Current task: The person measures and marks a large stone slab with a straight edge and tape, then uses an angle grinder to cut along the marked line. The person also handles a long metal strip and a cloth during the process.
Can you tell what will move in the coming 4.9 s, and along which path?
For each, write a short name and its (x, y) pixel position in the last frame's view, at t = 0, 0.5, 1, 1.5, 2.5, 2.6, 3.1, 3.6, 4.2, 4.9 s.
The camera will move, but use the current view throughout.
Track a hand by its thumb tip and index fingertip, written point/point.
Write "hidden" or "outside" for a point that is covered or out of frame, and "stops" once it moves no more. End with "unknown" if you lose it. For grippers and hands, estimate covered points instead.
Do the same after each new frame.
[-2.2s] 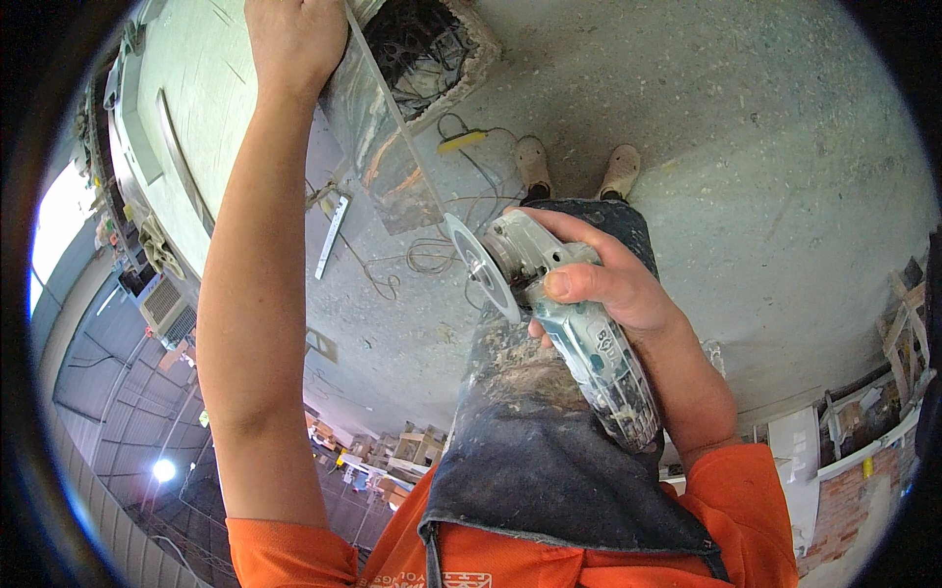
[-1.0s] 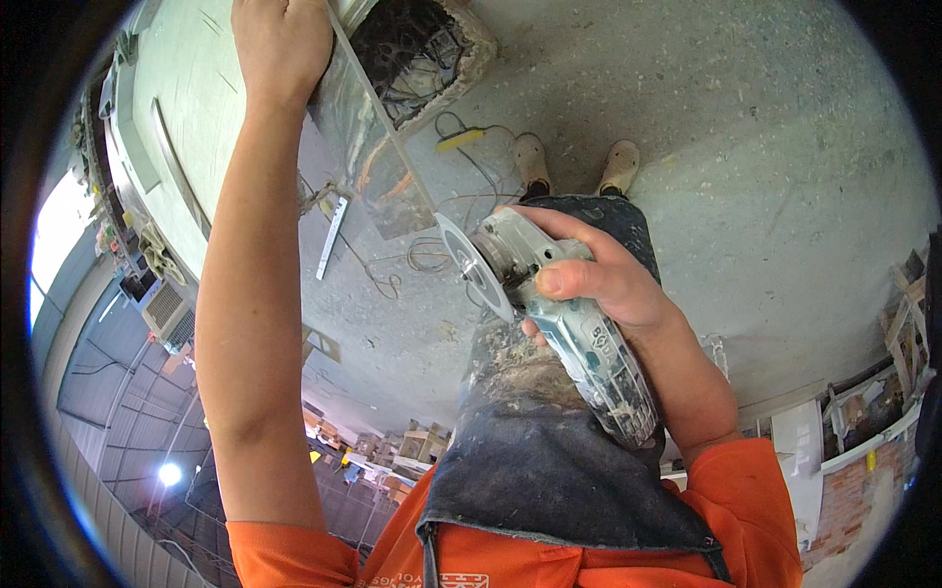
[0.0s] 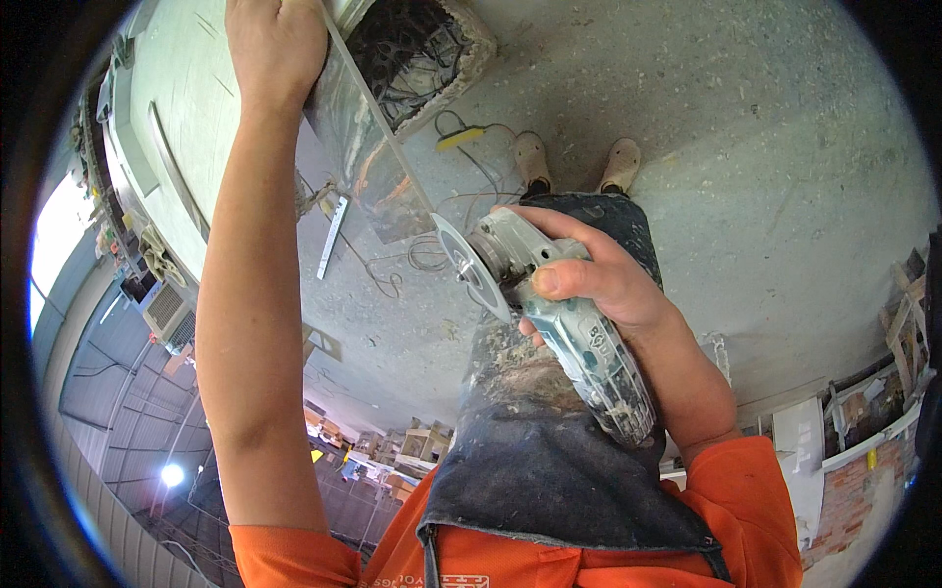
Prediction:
dusty teal and silver angle grinder: (562, 316) (560, 312) (559, 310) stops
right hand: (544, 283)/(503, 221) (540, 278)/(500, 219) (538, 276)/(496, 221) (537, 274)/(494, 217) (533, 266)/(491, 213) (532, 265)/(491, 212) (531, 264)/(490, 212) (531, 263)/(489, 208) (531, 263)/(485, 208) (532, 272)/(488, 214)

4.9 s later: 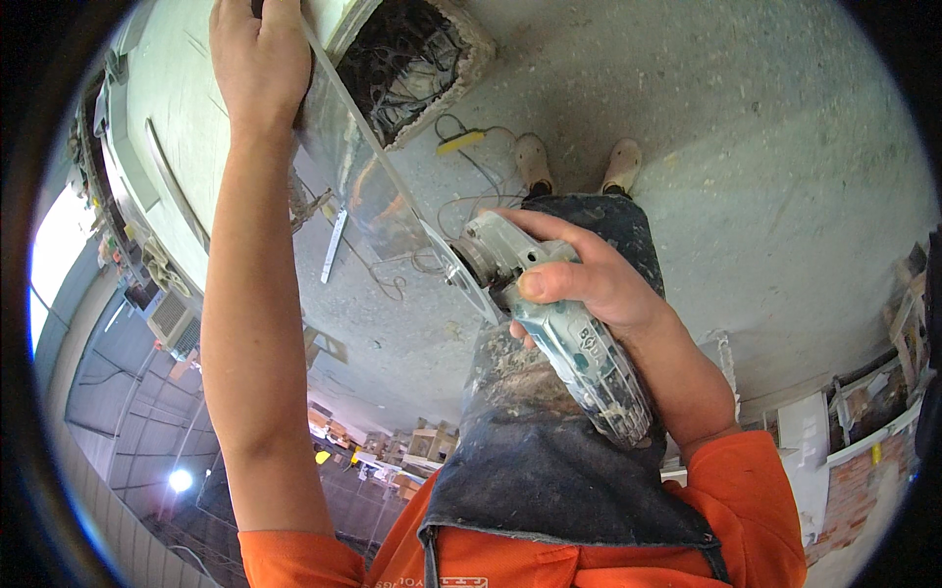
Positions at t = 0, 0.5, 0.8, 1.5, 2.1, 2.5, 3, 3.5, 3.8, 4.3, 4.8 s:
right hand: (532, 289)/(489, 227) (537, 295)/(494, 231) (534, 285)/(488, 220) (528, 277)/(484, 215) (535, 292)/(490, 224) (538, 305)/(497, 237) (544, 305)/(498, 234) (544, 304)/(498, 233) (544, 302)/(496, 234) (542, 295)/(493, 230) (538, 293)/(490, 225)

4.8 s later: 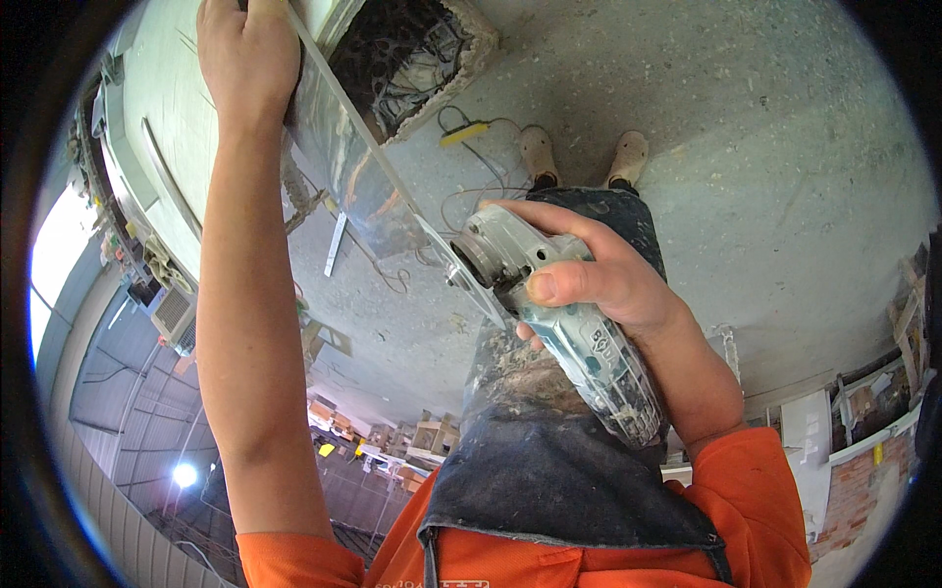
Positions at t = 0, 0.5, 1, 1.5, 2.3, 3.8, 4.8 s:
right hand: (538, 290)/(490, 218) (531, 281)/(483, 216) (529, 276)/(481, 210) (526, 275)/(482, 214) (542, 297)/(493, 223) (530, 281)/(482, 218) (530, 299)/(484, 233)

